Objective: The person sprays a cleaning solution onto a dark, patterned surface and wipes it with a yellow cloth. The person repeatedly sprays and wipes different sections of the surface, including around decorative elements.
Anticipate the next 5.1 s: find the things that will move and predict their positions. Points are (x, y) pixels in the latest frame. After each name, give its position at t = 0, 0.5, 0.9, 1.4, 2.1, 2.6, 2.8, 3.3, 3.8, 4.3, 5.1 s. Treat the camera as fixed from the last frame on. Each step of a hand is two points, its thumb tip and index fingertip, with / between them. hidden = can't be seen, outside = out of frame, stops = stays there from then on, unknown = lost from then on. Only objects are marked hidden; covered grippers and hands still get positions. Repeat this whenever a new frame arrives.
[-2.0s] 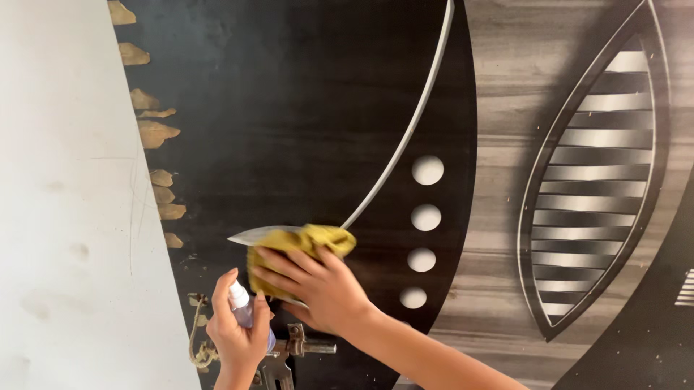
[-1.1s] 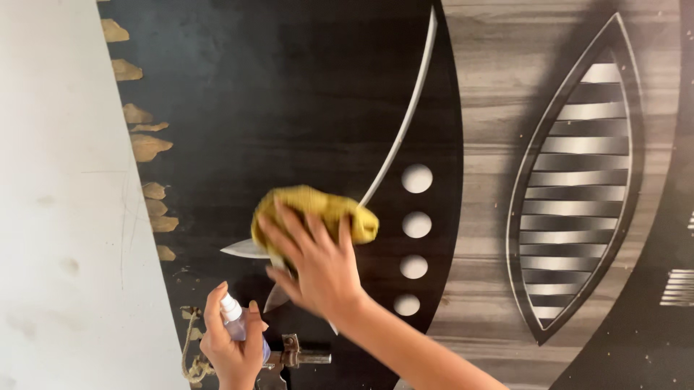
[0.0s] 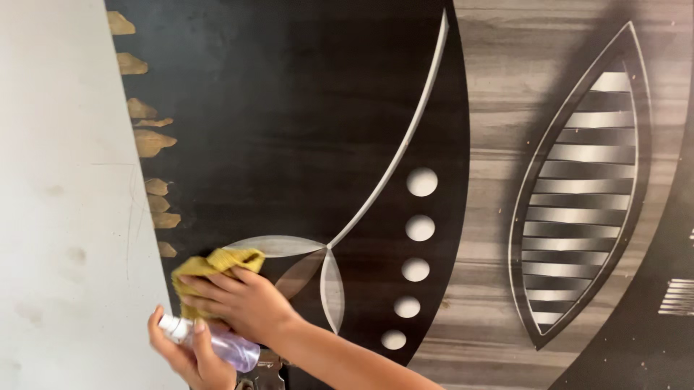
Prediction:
yellow cloth: (215, 277) (422, 295) (448, 241) (478, 293) (594, 304) (588, 269) (484, 272) (555, 244) (531, 270) (450, 325) (465, 230)
small clear spray bottle: (215, 344) (283, 358) (345, 366) (413, 324) (390, 337) (390, 336) (387, 332) (349, 332) (343, 325) (345, 330) (340, 330)
left hand: (197, 321)/(159, 307) (282, 334)/(253, 307) (363, 356)/(347, 326) (429, 318)/(414, 280) (401, 321)/(392, 285) (403, 321)/(392, 284) (401, 320)/(393, 284) (363, 318)/(350, 284) (353, 310)/(338, 277) stops
right hand: (225, 325)/(176, 292) (364, 322)/(375, 274) (393, 286)/(412, 235) (435, 328)/(446, 288) (508, 300)/(564, 271) (506, 269)/(551, 233) (433, 306)/(442, 259) (477, 266)/(515, 220) (454, 283)/(494, 238) (416, 360)/(406, 318) (423, 277)/(426, 232)

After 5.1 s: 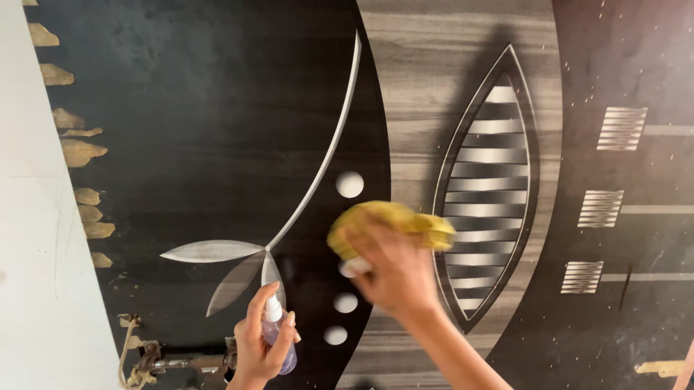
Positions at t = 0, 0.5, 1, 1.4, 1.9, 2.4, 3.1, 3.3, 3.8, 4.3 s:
yellow cloth: (386, 229) (395, 255) (542, 260) (431, 195) (441, 131) (427, 161) (498, 219) (417, 193) (485, 220) (360, 200)
small clear spray bottle: (278, 334) (296, 320) (361, 282) (340, 293) (340, 302) (337, 303) stops
left hand: (291, 317)/(278, 284) (310, 299)/(293, 266) (381, 272)/(372, 234) (359, 280)/(347, 246) (355, 289)/(344, 255) (350, 288)/(338, 256) (351, 291)/(339, 258) (350, 291)/(335, 258) stops
right hand: (354, 274)/(353, 233) (362, 298)/(360, 253) (474, 274)/(511, 234) (385, 237)/(394, 189) (387, 179)/(397, 127) (381, 212)/(385, 161) (440, 251)/(460, 204) (363, 236)/(376, 185) (416, 250)/(440, 201) (328, 252)/(324, 201)

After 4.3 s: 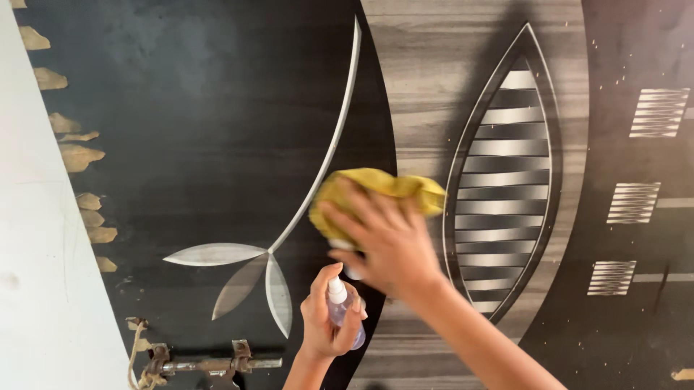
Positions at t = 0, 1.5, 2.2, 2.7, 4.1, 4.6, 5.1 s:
yellow cloth: (371, 200) (357, 177) (366, 162) (488, 198) (386, 234) (376, 225) (430, 240)
left hand: (355, 298)/(342, 264) (357, 297)/(343, 264) (351, 298)/(336, 264) (350, 298)/(336, 264) (345, 296)/(327, 264) (349, 299)/(333, 263) (349, 306)/(333, 268)
right hand: (337, 256)/(332, 202) (321, 232)/(315, 183) (333, 217)/(335, 182) (409, 228)/(441, 176) (352, 284)/(340, 226) (343, 266)/(337, 220) (399, 292)/(381, 237)

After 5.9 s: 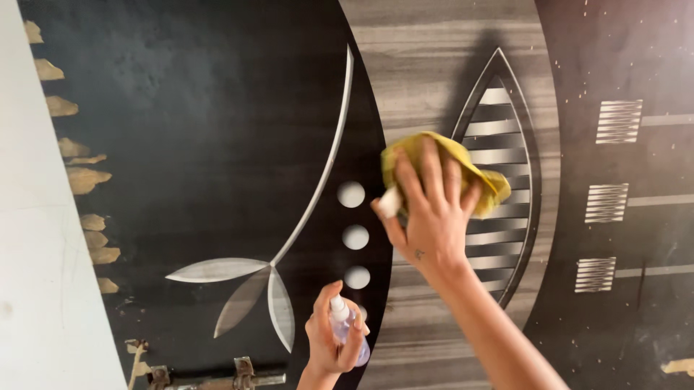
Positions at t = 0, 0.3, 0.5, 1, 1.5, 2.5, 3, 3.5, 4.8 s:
yellow cloth: (439, 173) (459, 181) (497, 236) (486, 213) (487, 233) (480, 235) (435, 247) (388, 212) (342, 228)
small clear spray bottle: (346, 329) (350, 327) (353, 329) (350, 330) (353, 336) (349, 345) (349, 341) (351, 339) (355, 343)
left hand: (355, 315)/(341, 280) (358, 314)/(342, 280) (362, 313)/(344, 278) (366, 325)/(349, 288) (367, 332)/(350, 295) (365, 339)/(346, 302) (364, 335)/(341, 300) (363, 329)/(343, 298) (369, 335)/(351, 301)
right hand: (376, 201)/(398, 154) (401, 198)/(423, 158) (425, 219)/(488, 191) (426, 210)/(463, 176) (441, 241)/(461, 213) (440, 258)/(451, 217) (402, 282)/(401, 239) (334, 237)/(347, 198) (330, 269)/(320, 227)

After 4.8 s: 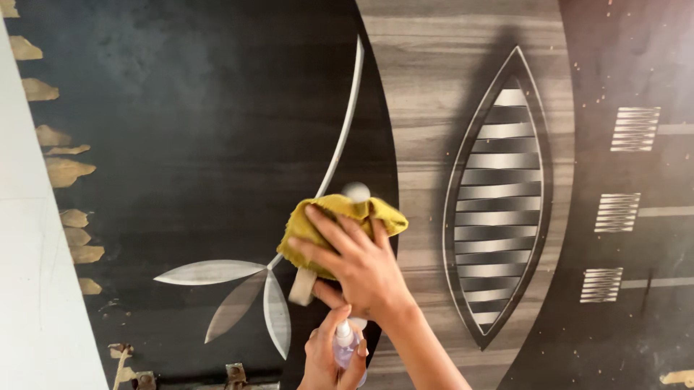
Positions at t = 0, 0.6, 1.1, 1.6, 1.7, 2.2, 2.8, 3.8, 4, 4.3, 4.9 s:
yellow cloth: (336, 230) (345, 240) (427, 329) (428, 252) (415, 306) (436, 245) (439, 176) (343, 200) (298, 252) (509, 289) (523, 278)
left hand: (362, 343)/(345, 308) (356, 343)/(339, 307) (354, 342)/(341, 304) (352, 331)/(335, 292) (353, 327)/(336, 291) (353, 334)/(339, 294) (352, 332)/(336, 297) (346, 334)/(327, 300) (347, 339)/(330, 304) (348, 340)/(333, 303) (350, 328)/(335, 296)
right hand: (322, 274)/(312, 229) (319, 282)/(315, 230) (386, 370)/(374, 305) (363, 299)/(381, 236) (378, 354)/(366, 288) (384, 288)/(392, 236) (376, 223)/(395, 176) (327, 274)/(315, 236) (318, 298)/(273, 283) (448, 301)/(475, 259) (443, 285)/(492, 242)

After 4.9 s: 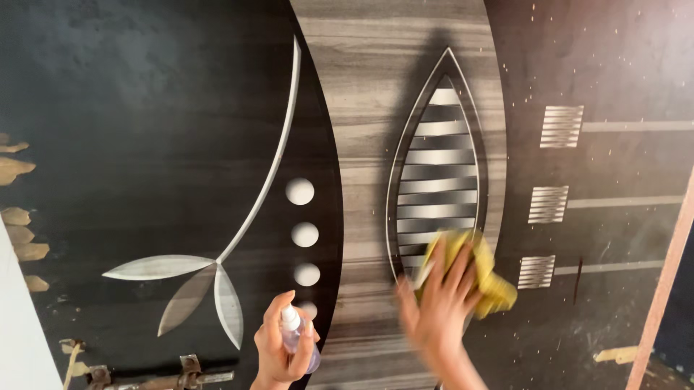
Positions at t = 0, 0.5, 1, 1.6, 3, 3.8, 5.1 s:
yellow cloth: (466, 272) (504, 272) (564, 266) (538, 284) (583, 218) (492, 256) (454, 144)
small clear spray bottle: (297, 337) (343, 327) (463, 251) (447, 255) (441, 258) (443, 262) (328, 278)
left hand: (306, 322)/(292, 291) (358, 329)/(354, 290) (478, 255)/(482, 214) (465, 253)/(464, 218) (470, 260)/(449, 223) (468, 256)/(443, 224) (347, 262)/(335, 227)
right hand: (396, 279)/(439, 239) (442, 278)/(484, 244) (503, 271)/(544, 237) (474, 290)/(525, 255) (523, 224)/(554, 191) (451, 297)/(449, 252) (402, 191)/(410, 174)

